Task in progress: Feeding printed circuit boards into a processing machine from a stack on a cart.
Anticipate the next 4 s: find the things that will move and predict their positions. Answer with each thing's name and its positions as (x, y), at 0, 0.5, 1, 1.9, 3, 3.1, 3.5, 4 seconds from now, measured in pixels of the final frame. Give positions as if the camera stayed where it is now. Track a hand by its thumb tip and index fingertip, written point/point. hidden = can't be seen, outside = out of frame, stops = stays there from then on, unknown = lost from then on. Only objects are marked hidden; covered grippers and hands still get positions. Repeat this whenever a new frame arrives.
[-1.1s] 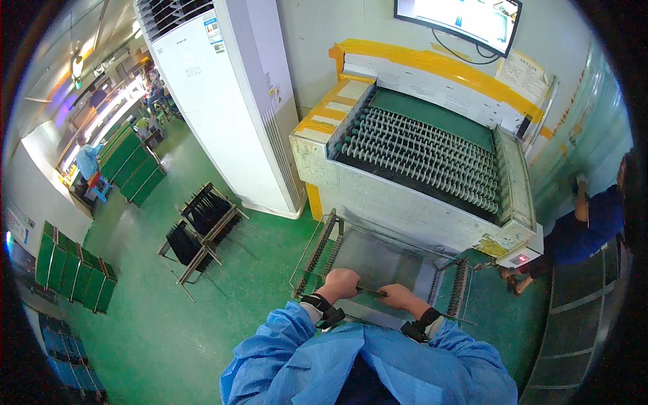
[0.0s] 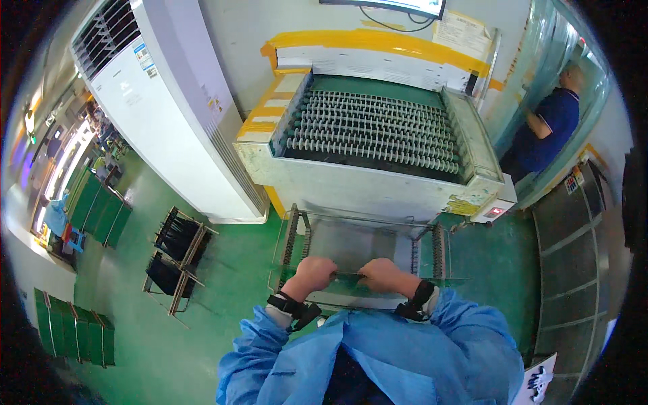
green printed circuit board: (349, 278) (345, 278) (359, 273) (389, 130) (372, 122) stops
left hand: (329, 277)/(329, 276) (329, 271)/(325, 268) (329, 266)/(327, 260) (285, 250)/(285, 247) (293, 319)/(292, 322) (295, 317)/(294, 321) (297, 318)/(296, 322) (292, 317)/(292, 319)
right hand: (361, 285)/(362, 277) (363, 278)/(365, 274) (365, 271)/(367, 265) (442, 158)/(437, 151) (388, 146)/(380, 152) (387, 145)/(382, 147) (383, 157)/(385, 146) (387, 153)/(389, 143)

